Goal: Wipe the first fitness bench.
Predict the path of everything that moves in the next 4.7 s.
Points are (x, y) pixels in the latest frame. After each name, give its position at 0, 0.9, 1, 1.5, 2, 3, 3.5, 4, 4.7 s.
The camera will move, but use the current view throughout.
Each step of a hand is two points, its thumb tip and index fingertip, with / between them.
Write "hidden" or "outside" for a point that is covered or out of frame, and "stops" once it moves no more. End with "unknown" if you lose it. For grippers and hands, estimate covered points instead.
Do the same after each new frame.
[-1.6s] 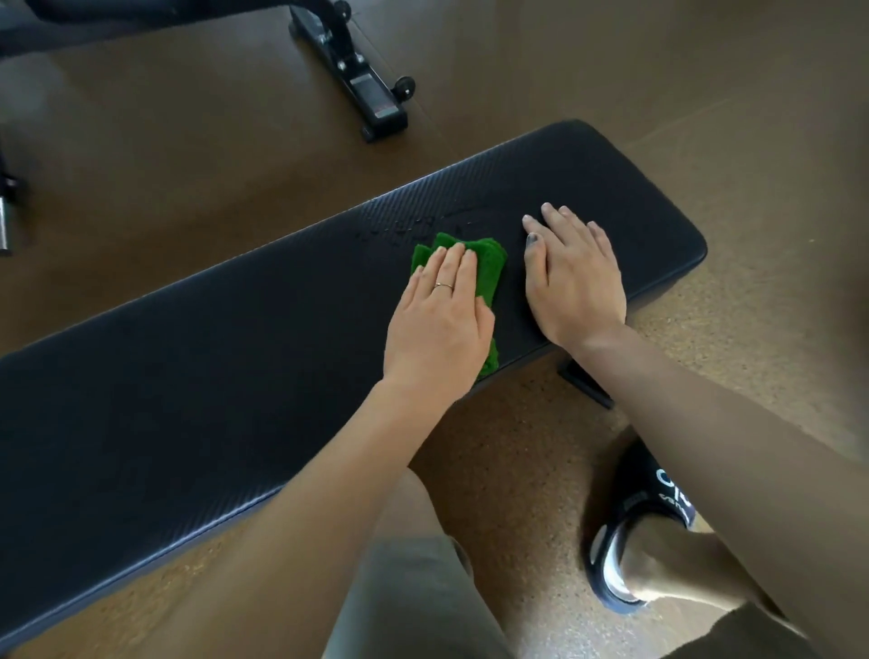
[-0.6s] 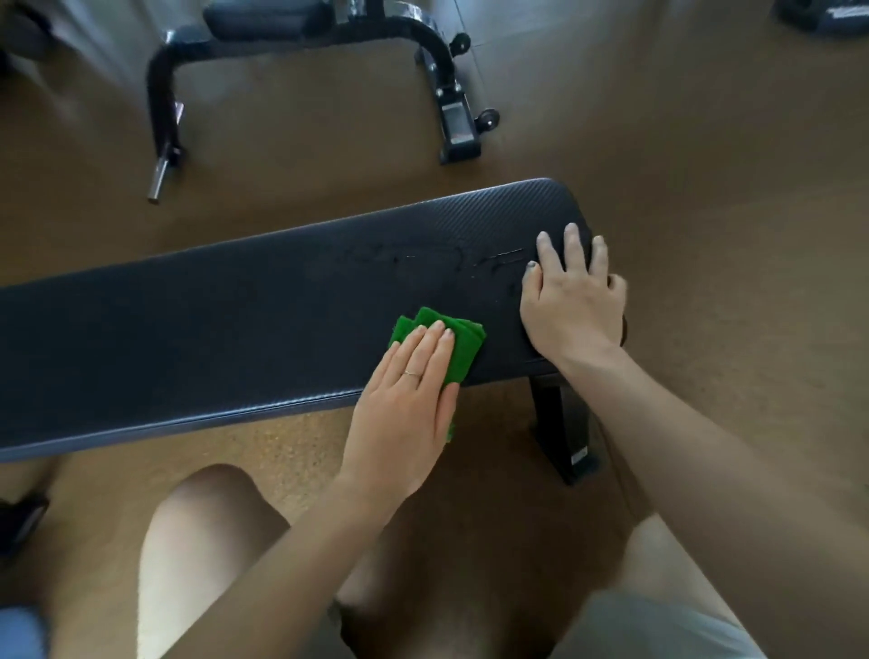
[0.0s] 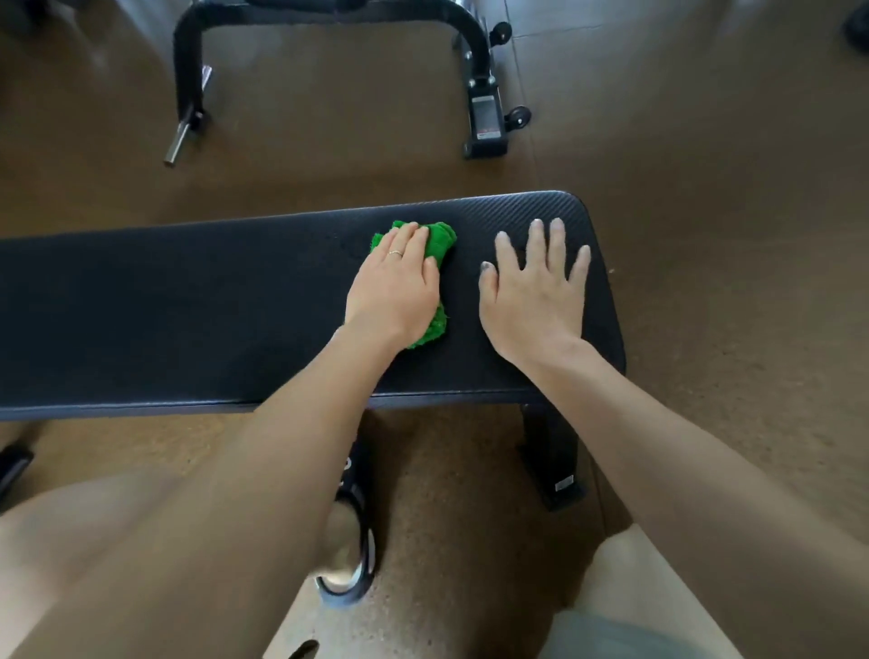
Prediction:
green cleaning cloth: (414, 276) (370, 265) (374, 237) (374, 257) (328, 259) (491, 239) (521, 235) (546, 245) (574, 268)
left hand: (426, 253)/(418, 223) (377, 239)/(372, 211) (378, 209)/(374, 193) (379, 233)/(378, 207) (329, 241)/(321, 215) (513, 227)/(511, 194) (544, 216)/(548, 184) (572, 230)/(583, 196) (607, 252)/(618, 233)
right hand: (491, 263)/(506, 231) (479, 242)/(487, 215) (479, 242)/(487, 215) (483, 242)/(489, 217) (486, 243)/(492, 220) (579, 245)/(593, 213) (591, 244)/(602, 218) (643, 253)/(595, 266) (652, 304)/(601, 292)

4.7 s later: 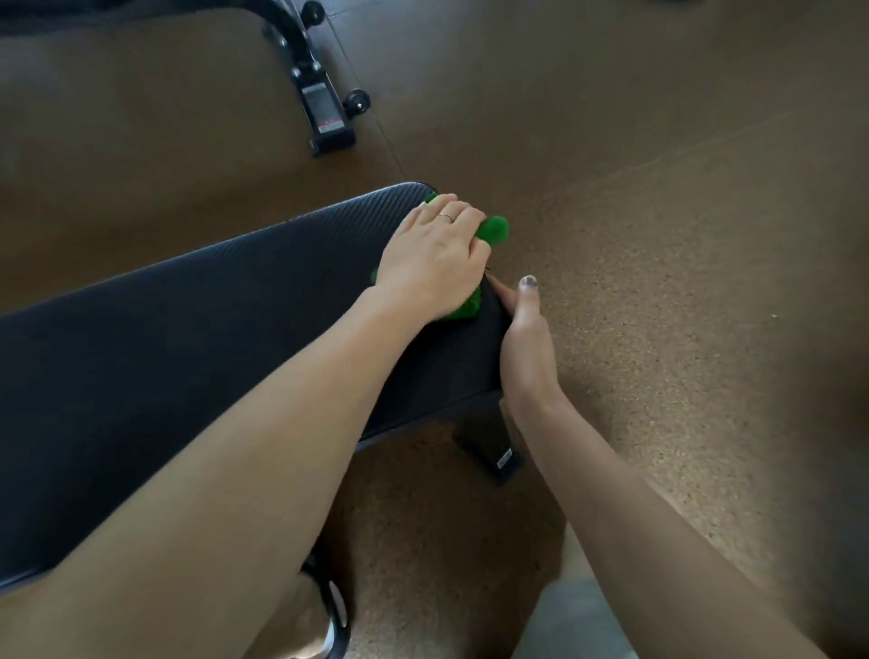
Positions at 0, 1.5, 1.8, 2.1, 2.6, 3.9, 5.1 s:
green cleaning cloth: (447, 258) (436, 265) (475, 348) (448, 288) (432, 306) (420, 219) (374, 366)
left hand: (472, 235)/(478, 211) (341, 368)/(323, 321) (348, 368)/(333, 322) (347, 365)/(331, 321) (266, 363)/(246, 324) (281, 363)/(260, 346) (107, 427)/(137, 430)
right hand: (527, 278)/(479, 276) (428, 258)/(449, 212) (460, 360)/(502, 313) (441, 276)/(476, 233) (406, 323)/(413, 272) (409, 207)/(432, 179) (334, 383)/(365, 336)

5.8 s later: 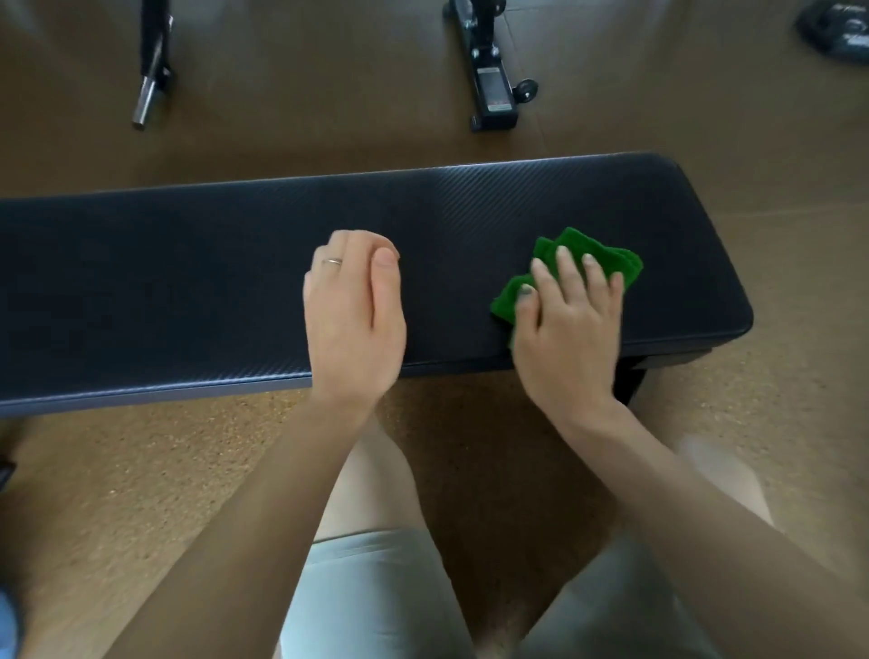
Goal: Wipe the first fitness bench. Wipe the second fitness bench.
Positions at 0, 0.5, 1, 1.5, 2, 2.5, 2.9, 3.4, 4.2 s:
green cleaning cloth: (566, 284) (436, 328) (612, 183) hidden hidden hidden hidden outside outside
left hand: (372, 249)/(394, 260) (430, 228)/(441, 234) (615, 75)/(579, 83) unknown
right hand: (530, 286)/(539, 260) (436, 371)/(412, 337) (619, 116)/(575, 157) unknown

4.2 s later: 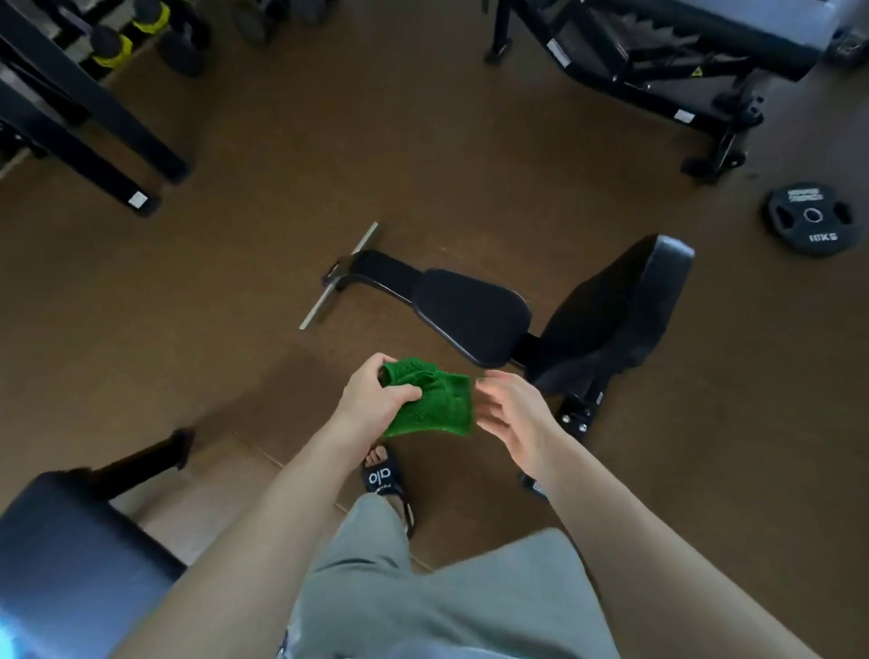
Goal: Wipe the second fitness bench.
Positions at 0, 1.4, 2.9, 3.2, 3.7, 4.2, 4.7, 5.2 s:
green cleaning cloth: (426, 398) (466, 311) (509, 319) (486, 339) (456, 316) (459, 296) (477, 290) (422, 289)
left hand: (418, 390)/(406, 379) (476, 315)/(483, 295) (516, 327)/(528, 309) (491, 346)/(506, 331) (460, 319)/(472, 303) (465, 299)/(472, 280) (484, 286)/(489, 273) (419, 283)/(419, 274)
right hand: (476, 387)/(478, 376) (502, 326)/(511, 319) (523, 342)/(520, 333) (524, 337)/(518, 333) (497, 324)/(524, 326) (490, 321)/(515, 319) stops

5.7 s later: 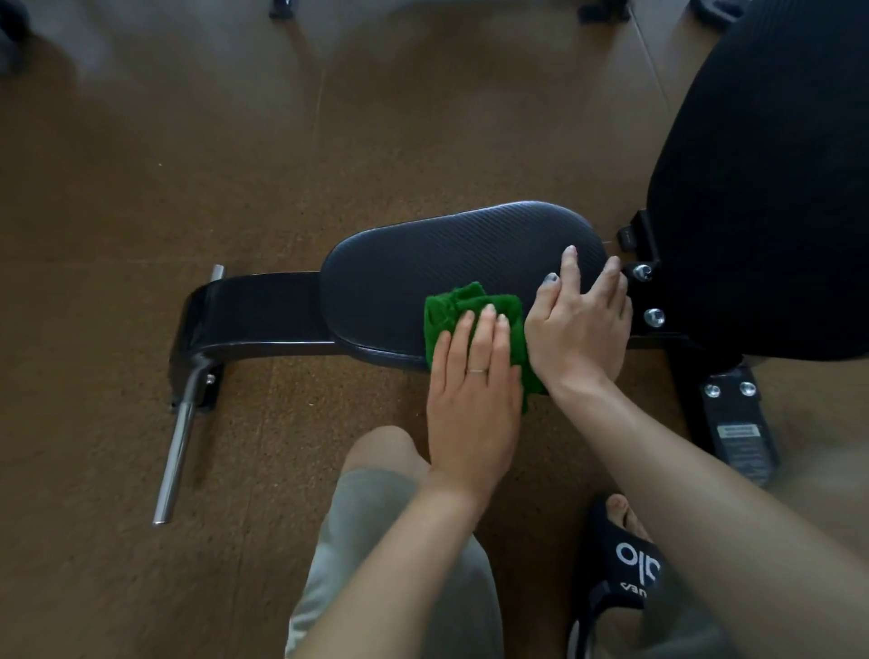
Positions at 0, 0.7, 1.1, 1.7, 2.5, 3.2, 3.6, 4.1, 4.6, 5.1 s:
green cleaning cloth: (479, 340) (585, 332) (480, 337) (597, 289) (587, 305) (811, 130) outside outside outside hidden
left hand: (507, 364)/(494, 319) (611, 360)/(612, 313) (487, 360)/(490, 307) (638, 298)/(633, 266) (602, 318)/(614, 278) (794, 59)/(836, 69) outside outside unknown
right hand: (558, 280)/(578, 251) (641, 274)/(607, 266) (645, 279)/(611, 273) (648, 298)/(628, 292) (737, 313)/(743, 251) unknown

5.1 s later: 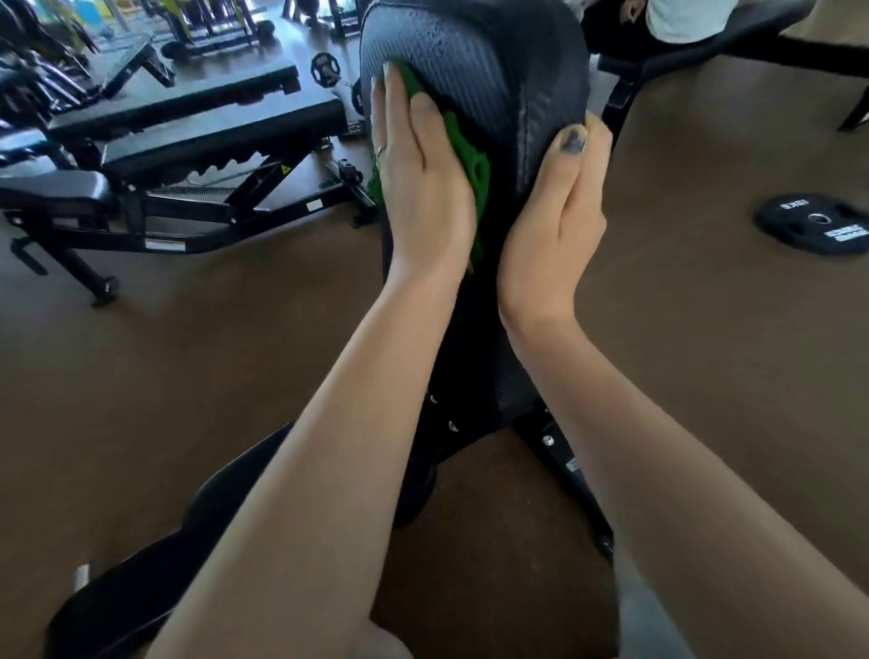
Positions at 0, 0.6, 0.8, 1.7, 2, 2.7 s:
green cleaning cloth: (439, 166) (423, 127) (423, 103) (434, 57) (477, 89) (395, 73)
left hand: (419, 102)/(392, 74) (396, 59)/(442, 73) (406, 55)/(451, 63) outside (433, 18)/outside (381, 14)/outside
right hand: (577, 155)/(549, 135) (575, 146)/(552, 111) (572, 143)/(551, 108) (562, 150)/(552, 111) (569, 146)/(548, 115) (566, 150)/(558, 112)

